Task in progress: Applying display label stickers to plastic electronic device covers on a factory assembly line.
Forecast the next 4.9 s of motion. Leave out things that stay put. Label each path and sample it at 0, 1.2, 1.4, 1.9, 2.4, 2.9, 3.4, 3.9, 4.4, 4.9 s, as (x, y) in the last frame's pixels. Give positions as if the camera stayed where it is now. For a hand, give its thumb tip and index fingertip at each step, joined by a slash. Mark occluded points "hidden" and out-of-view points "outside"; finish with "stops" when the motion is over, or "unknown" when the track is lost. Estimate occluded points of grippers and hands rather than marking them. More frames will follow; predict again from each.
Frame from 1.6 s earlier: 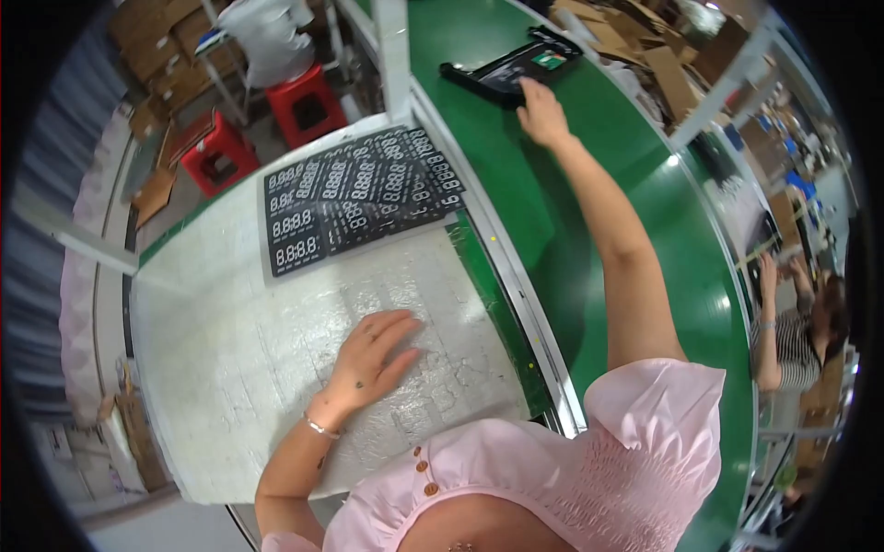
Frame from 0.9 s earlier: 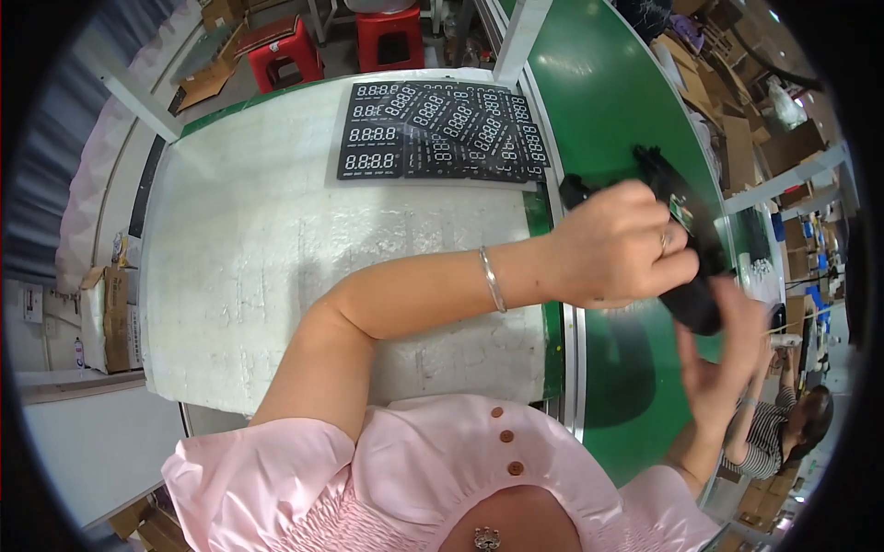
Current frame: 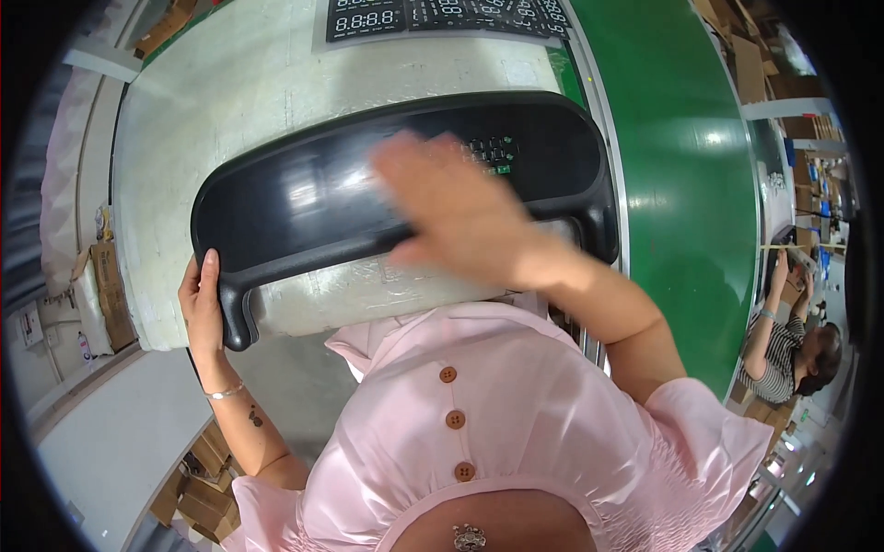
sheet of black display stickers: (463, 11) outside outside (445, 12) (447, 44) (284, 116) stops
black 88:88 display sticker: hidden outside outside outside outside outside outside outside outside (517, 96)
black 88:88 display sticker: hidden outside outside (445, 36) (433, 54) (234, 83) stops
left hand: (210, 249)/(223, 251) outside outside outside outside (202, 47)/(196, 36) (315, 62)/outside (392, 61)/outside (447, 149)/(438, 19) (403, 221)/(356, 109)
right hand: (398, 244)/(383, 166) outside outside outside outside outside outside outside (534, 10)/outside (564, 96)/(561, 71)

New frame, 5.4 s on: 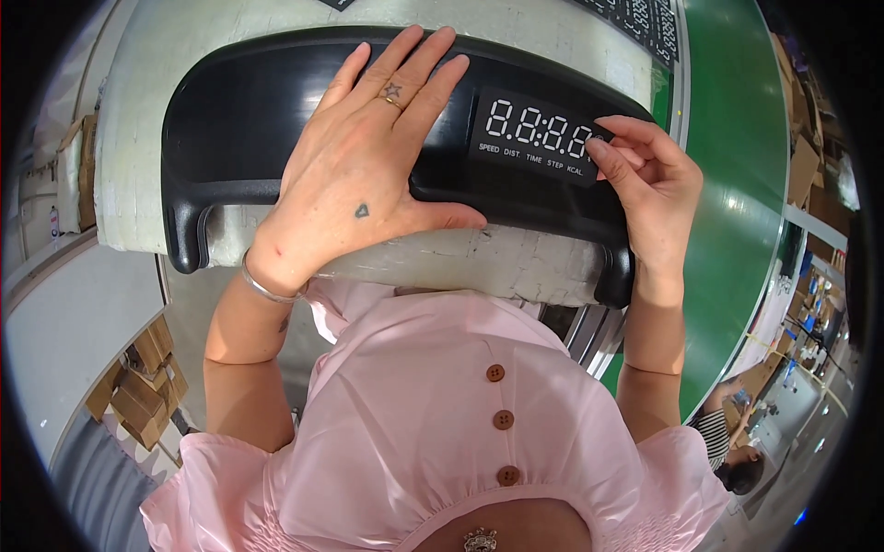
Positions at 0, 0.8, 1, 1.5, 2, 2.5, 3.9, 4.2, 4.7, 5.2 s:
black plastic console cover: (407, 131) (400, 126) (398, 124) (399, 125) (403, 123) (414, 127) (436, 137) (439, 136) (436, 138) (448, 136)
left hand: (465, 211)/(459, 62) (477, 209)/(478, 57) (471, 208)/(470, 55) (463, 216)/(462, 62) (465, 218)/(464, 63) (467, 224)/(458, 101) (462, 229)/(461, 110) (466, 228)/(461, 109) (461, 229)/(461, 110) (447, 216)/(447, 80)
right hand: (591, 144)/(597, 118) (590, 144)/(596, 119) (588, 143)/(595, 117) (587, 148)/(593, 120) (585, 150)/(592, 120) (583, 151)/(588, 122) (580, 141)/(592, 141) (581, 144)/(592, 137) (612, 152)/(629, 123) (488, 222)/(589, 133)

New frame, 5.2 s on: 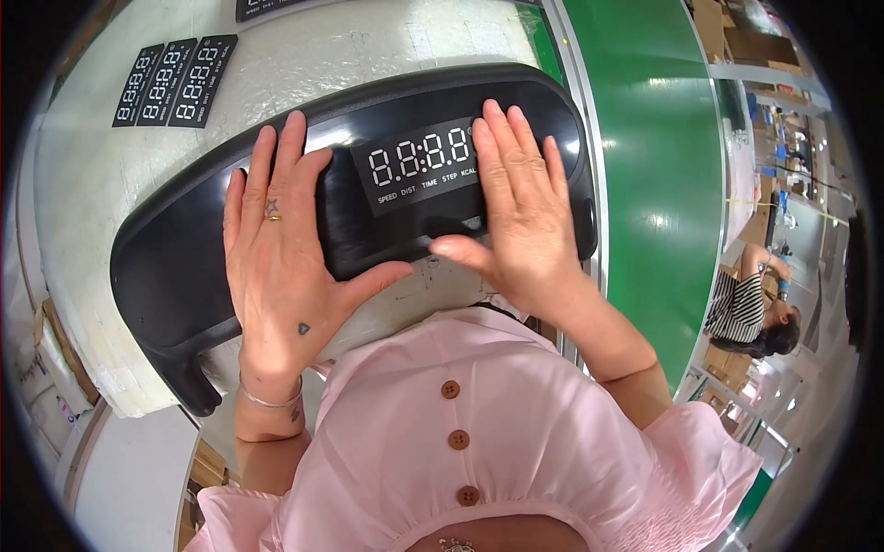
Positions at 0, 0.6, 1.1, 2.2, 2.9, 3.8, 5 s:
black plastic console cover: (352, 193) (363, 189) (370, 189) (340, 200) (331, 173) (751, 183) (712, 226)
black 88:88 display sticker: (421, 166) (412, 161) (386, 160) (400, 172) (383, 153) hidden hidden
left hand: (388, 266)/(320, 153) (384, 259)/(341, 144) (462, 239)/(472, 140) (412, 310)/(399, 227) (190, 371)/(128, 335) (405, 198)/(419, 124) (524, 155)/(563, 99)
right hand: (426, 253)/(478, 123) (453, 248)/(483, 132) (476, 230)/(506, 122) (421, 261)/(393, 153) (427, 238)/(385, 223) (734, 172)/(736, 170) (630, 0)/outside

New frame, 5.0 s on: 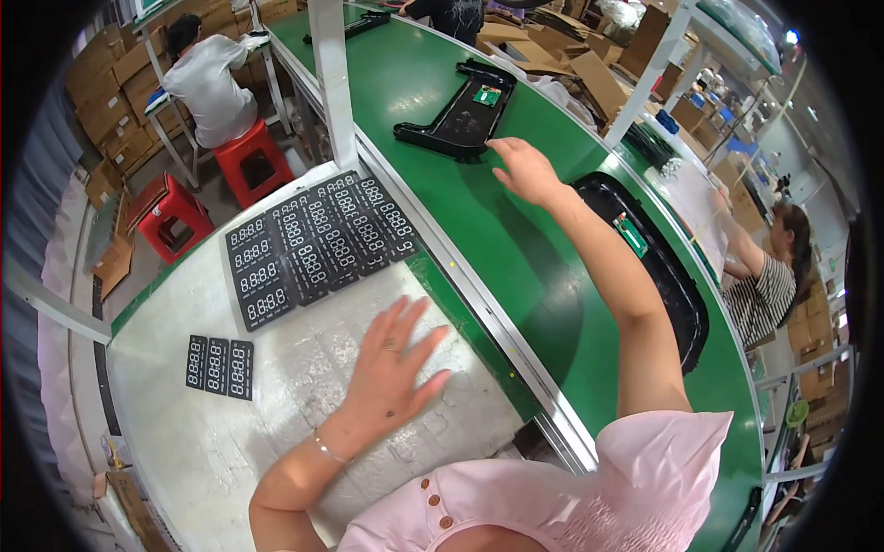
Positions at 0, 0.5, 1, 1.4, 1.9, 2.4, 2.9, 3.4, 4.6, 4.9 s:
black plastic console cover: (466, 115) (477, 126) (376, 234) (353, 397) (365, 414) (365, 414) (365, 414) (365, 414) (353, 413) (347, 408)
sheet of black display stickers: (220, 367) (220, 367) (220, 367) (220, 367) (220, 367) (239, 348) (236, 346) (256, 357) (265, 389) (265, 389)
black 88:88 display sticker: (197, 362) (197, 362) (197, 362) (197, 362) (197, 362) (206, 337) (205, 348) (312, 310) (372, 398) (372, 398)
left hand: (441, 376)/(441, 334) (419, 389)/(419, 341) (241, 395)/(209, 358) (225, 490)/(222, 481) (198, 461)/(171, 444) (230, 354)/(185, 315) (231, 355)/(188, 309) (265, 373)/(232, 327) (386, 455)/(315, 395) (387, 453)/(316, 389)
right hand: (497, 171)/(492, 148) (487, 176)/(490, 162) (647, 259)/(673, 198) (442, 337)/(443, 296) (423, 279)/(422, 242) (215, 332)/(199, 313) (208, 323)/(204, 316) (355, 286)/(351, 275) (406, 368)/(390, 352) (407, 367)/(390, 351)

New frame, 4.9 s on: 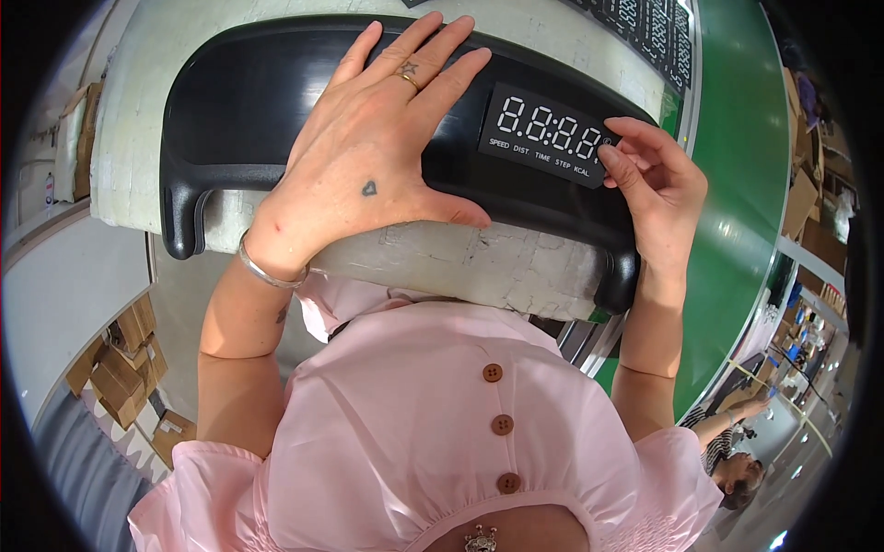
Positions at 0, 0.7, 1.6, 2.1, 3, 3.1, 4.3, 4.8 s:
left hand: (473, 208)/(493, 50) (471, 206)/(493, 52) (467, 215)/(478, 58) (465, 215)/(479, 60) (484, 182)/(510, 37) (489, 177)/(505, 47) (470, 211)/(483, 55) (461, 220)/(478, 89)

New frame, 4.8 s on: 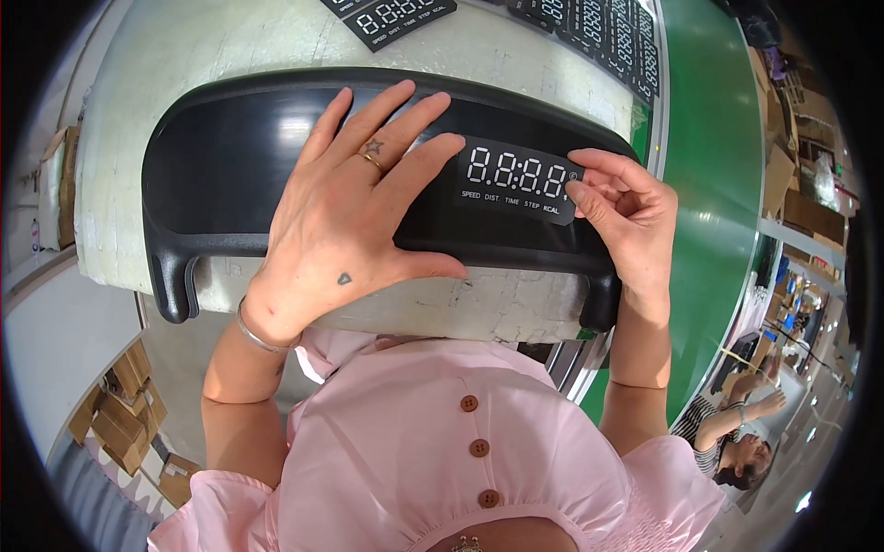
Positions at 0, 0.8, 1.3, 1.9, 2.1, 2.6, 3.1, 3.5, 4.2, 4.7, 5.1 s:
black plastic console cover: (389, 166) (411, 164) (410, 167) (421, 168) (420, 169) (427, 169) (427, 171) (420, 160) (457, 141) (657, 374) (641, 456)
black 88:88 display sticker: (517, 179) (514, 179) (513, 182) (510, 184) (511, 183) (513, 183) (512, 180) (496, 159) (514, 135) (661, 398) (643, 476)
left hand: (445, 266)/(451, 137) (450, 262)/(444, 145) (440, 258)/(454, 154) (446, 261)/(459, 149) (448, 262)/(462, 149) (443, 266)/(463, 156) (419, 269)/(453, 216) (504, 353)/(518, 312) (424, 468)/(485, 484) (588, 472)/(596, 500) (623, 482)/(645, 488)
right hand: (568, 190)/(573, 153) (567, 191)/(568, 158) (563, 191)/(565, 161) (554, 179)/(569, 157) (553, 178)/(575, 150) (556, 180)/(586, 158) (534, 215)/(589, 130) (617, 183)/(632, 165) (469, 170)/(449, 157) (634, 396)/(643, 380) (625, 456)/(639, 438)

